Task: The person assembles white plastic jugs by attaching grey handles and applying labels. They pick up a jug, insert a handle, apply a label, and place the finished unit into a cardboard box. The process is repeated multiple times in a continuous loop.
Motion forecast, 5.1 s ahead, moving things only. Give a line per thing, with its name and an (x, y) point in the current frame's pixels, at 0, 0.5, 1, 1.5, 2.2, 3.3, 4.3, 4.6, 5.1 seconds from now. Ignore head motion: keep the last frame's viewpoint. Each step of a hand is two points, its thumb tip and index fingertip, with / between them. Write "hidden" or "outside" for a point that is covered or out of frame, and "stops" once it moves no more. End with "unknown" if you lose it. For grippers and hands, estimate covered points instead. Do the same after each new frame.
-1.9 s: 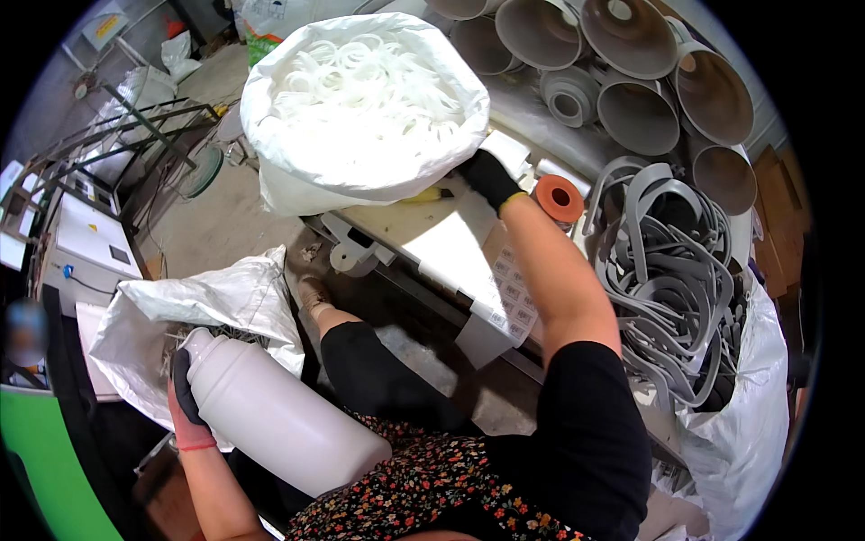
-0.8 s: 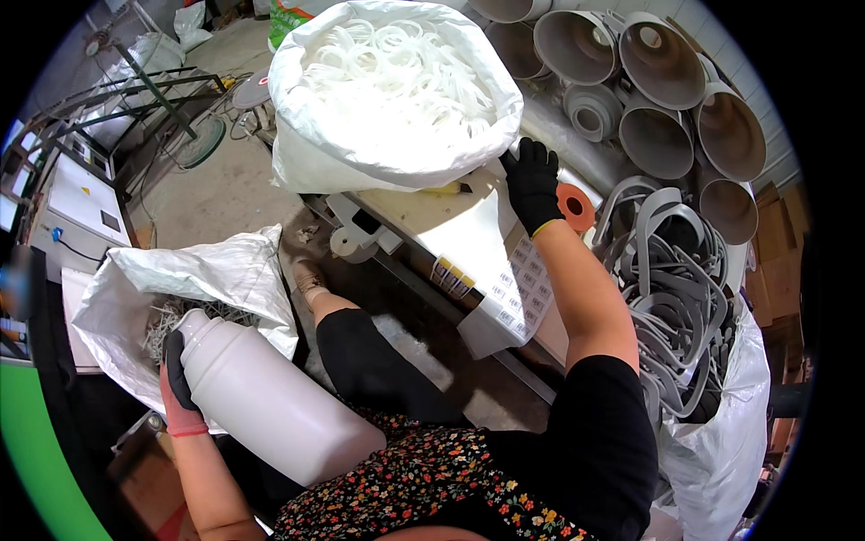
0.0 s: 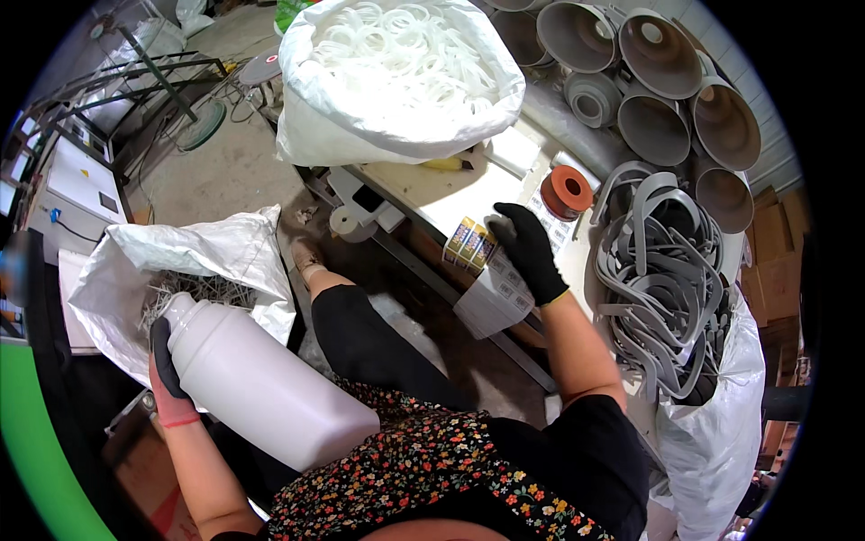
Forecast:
white plastic jug: (268, 387) (264, 400) (260, 416) (249, 431) (247, 450) (217, 440) (266, 412) (271, 420) (216, 455)
grey plastic handle: hidden hidden hidden hidden hidden hidden (651, 128) (268, 375) (253, 414)
gold and blue brand label: (484, 252) (467, 219) (476, 225) (306, 349) (243, 420) hidden hidden hidden hidden
left hand: (160, 322)/(182, 303) (155, 337)/(167, 317) (161, 349)/(168, 336) (158, 361)/(144, 330) (183, 410)/(152, 371) (65, 459)/(55, 418) (232, 443)/(174, 392) (285, 447)/(213, 393) (229, 492)/(154, 445)
right hand: (491, 227)/(499, 208) (471, 213)/(475, 204) (481, 209)/(486, 212) (328, 343)/(328, 340) (260, 410)/(262, 409) (252, 398)/(237, 345) (629, 140)/(645, 141) (333, 425)/(304, 406) (270, 380)/(259, 347)

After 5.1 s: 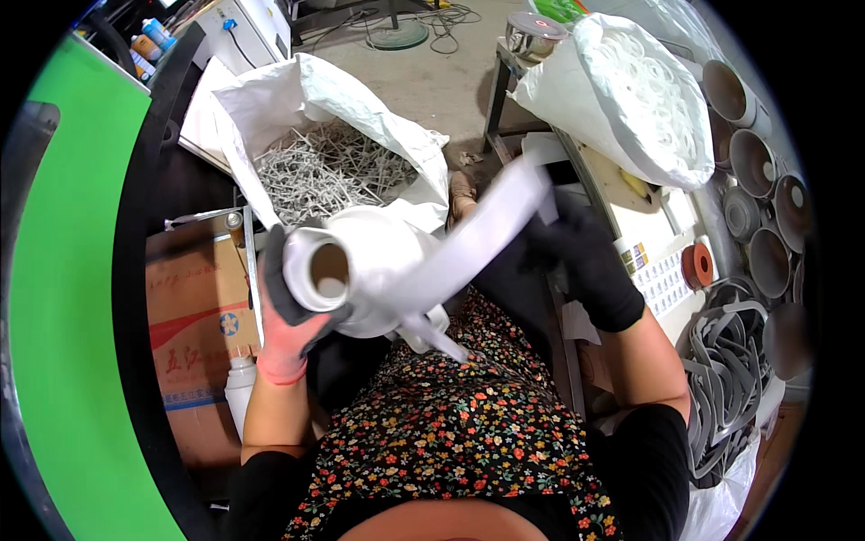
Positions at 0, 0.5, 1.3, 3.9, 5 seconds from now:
white plastic jug: (368, 273) (400, 333) (469, 301) hidden hidden
white plastic jug: (241, 395) (241, 395) (241, 395) (241, 395) (217, 281)
grey plastic handle: (459, 250) (434, 115) (404, 141) hidden hidden
left hand: (354, 319)/(283, 228) (348, 373)/(335, 304) (384, 260)/(378, 221) (294, 323)/(299, 309) (225, 354)/(225, 341)
right hand: (526, 224)/(510, 199) (488, 181)/(451, 187) (487, 220)/(468, 217) (555, 235)/(549, 216) (472, 217)/(461, 188)

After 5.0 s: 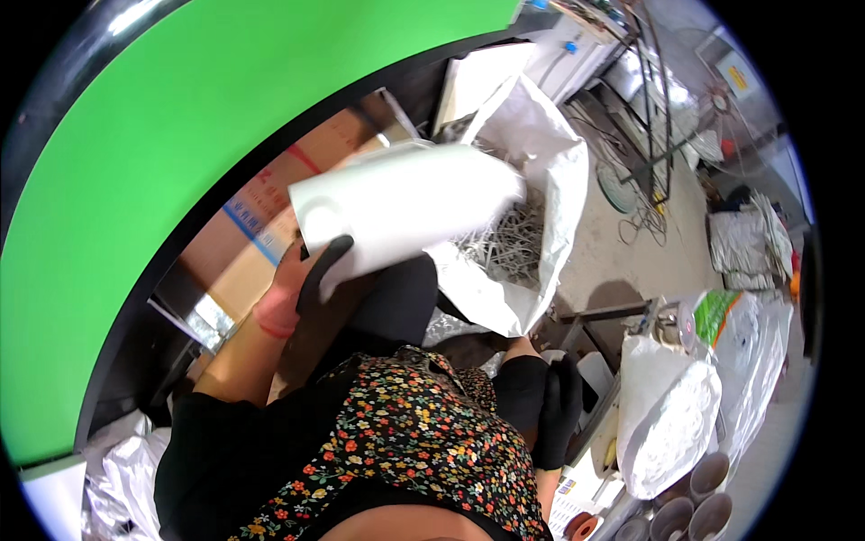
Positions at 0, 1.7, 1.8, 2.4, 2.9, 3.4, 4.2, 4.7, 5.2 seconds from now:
white plastic jug: (403, 206) (577, 268) (585, 256) (529, 354) (536, 396) (510, 387) (475, 366) (498, 309) (542, 335)
white sealing ring: hidden hidden hidden (679, 429) (570, 408) (524, 418) hidden hidden hidden
left hand: (334, 246)/(339, 233) (526, 276)/(553, 223) (531, 261)/(562, 212) (497, 346)/(523, 308) (519, 404)/(587, 357) (501, 432)/(565, 408) (486, 288)/(475, 286) (545, 211)/(541, 215) (616, 240)/(614, 240)
right hand: (554, 382)/(566, 362) (611, 383)/(625, 372) (624, 385)/(638, 373) (679, 430)/(682, 430) (557, 428)/(571, 414) (513, 439)/(509, 430) (492, 452)/(492, 449) (523, 496)/(538, 501) (528, 500)/(530, 503)

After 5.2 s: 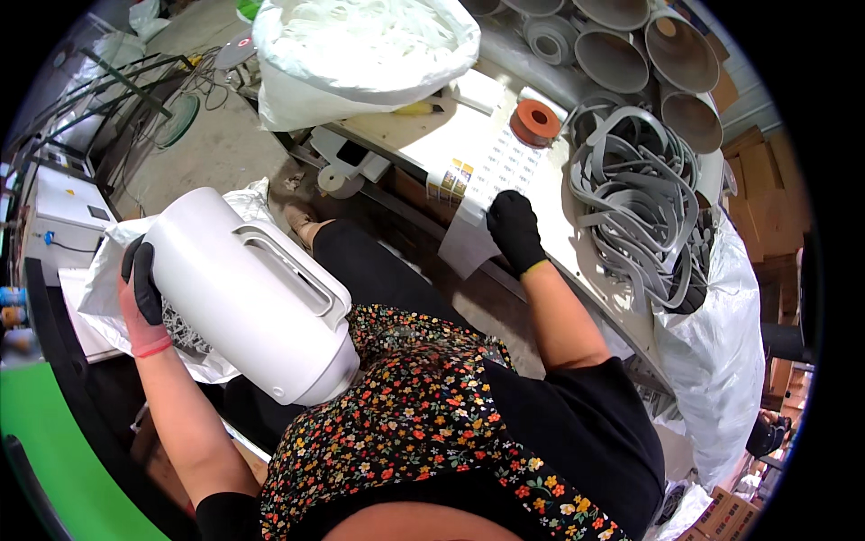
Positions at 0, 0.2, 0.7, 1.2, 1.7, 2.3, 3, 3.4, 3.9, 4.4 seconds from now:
white plastic jug: (250, 298) (249, 305) (248, 314) (243, 291) (248, 262) (326, 338) (231, 290) (257, 317) (243, 347) (234, 357)
gold and blue brand label: hidden hidden hidden hidden hidden (475, 164) (465, 165) (460, 176) (194, 385) (183, 388)
small white sticker: (492, 203) (482, 214) (229, 236) hidden hidden hidden hidden hidden hidden hidden
left hand: (140, 249)/(147, 237) (144, 273)/(148, 259) (130, 282)/(144, 268) (126, 282)/(136, 262) (186, 332)/(180, 311) (340, 462)/(328, 374) (90, 248)/(113, 212) (156, 273)/(155, 258) (160, 293)/(145, 275) (160, 305)/(136, 281)
right hand: (493, 215)/(497, 212) (472, 216)/(477, 212) (223, 233)/(187, 192) (281, 205)/(271, 189) (297, 196)/(280, 193) (293, 261)/(278, 269) (465, 164)/(470, 155) (461, 174)/(463, 169) (251, 316)/(229, 280) (242, 324)/(229, 285)

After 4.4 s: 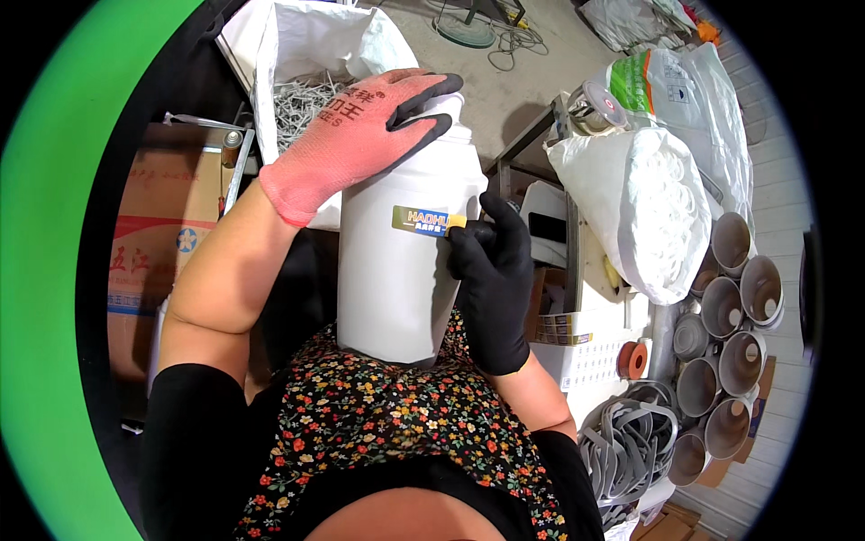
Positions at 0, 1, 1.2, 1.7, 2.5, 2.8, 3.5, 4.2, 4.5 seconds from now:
white plastic jug: (403, 237) (412, 244) (427, 241) (486, 202) (418, 224) (401, 228) (384, 277) (447, 282) (445, 273)
grey plastic handle: hidden hidden hidden hidden (654, 469) (715, 473) (520, 72) (441, 195) (512, 106)
gold and blue brand label: (428, 222) (469, 238) (499, 248) hidden hidden hidden hidden hidden hidden
left hand: (429, 122)/(444, 82) (396, 219)/(470, 125) (416, 237)/(492, 128) (423, 39)/(433, 3) (369, 182)/(368, 104) (324, 207)/(325, 122) (295, 259)/(322, 198) (357, 199)/(408, 175) (364, 129)/(347, 45)
right hand: (454, 237)/(476, 202) (499, 252)/(536, 218) (444, 227)/(506, 174) (504, 243)/(529, 217) (634, 478)/(654, 471) (684, 453)/(695, 442) (561, 145)/(546, 136) (538, 271)/(557, 208) (540, 215)/(519, 181)

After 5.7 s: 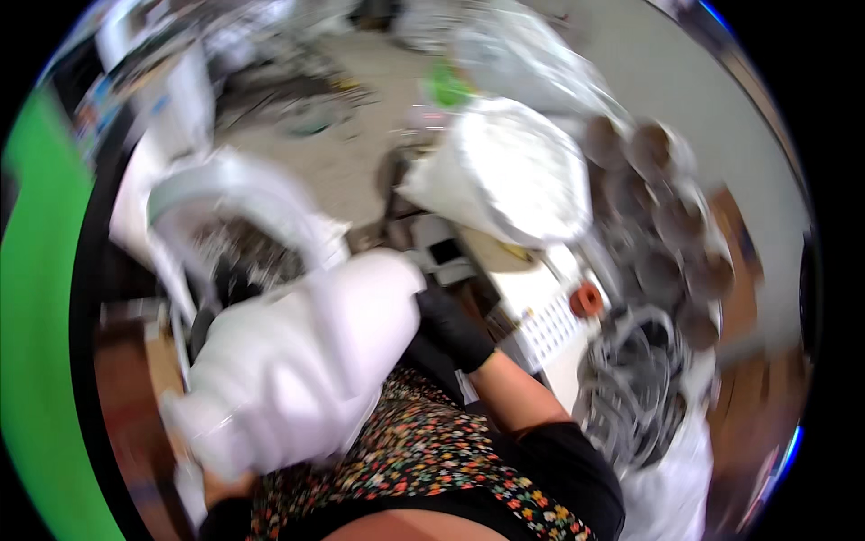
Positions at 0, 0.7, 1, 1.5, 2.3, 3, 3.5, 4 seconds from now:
white plastic jug: (300, 365) (735, 347) (715, 362) (709, 355) hidden hidden hidden hidden
white plastic jug: hidden hidden hidden hidden (209, 511) (219, 498) (188, 471) (183, 465)
grey plastic handle: (250, 203) (737, 322) (716, 334) hidden hidden hidden hidden hidden
left hand: (266, 292)/(283, 270) (340, 266)/(360, 269) (241, 266)/(255, 266) (177, 304)/(183, 299) (223, 523)/(223, 539) outside (185, 505)/(191, 500) (172, 491)/(173, 487)
right hand: (416, 295)/(402, 279) (734, 386)/(735, 375) (710, 370)/(718, 378) (691, 366)/(702, 367) (394, 289)/(387, 277) (391, 315)/(383, 305) (295, 414)/(237, 348) (424, 462)/(343, 427)

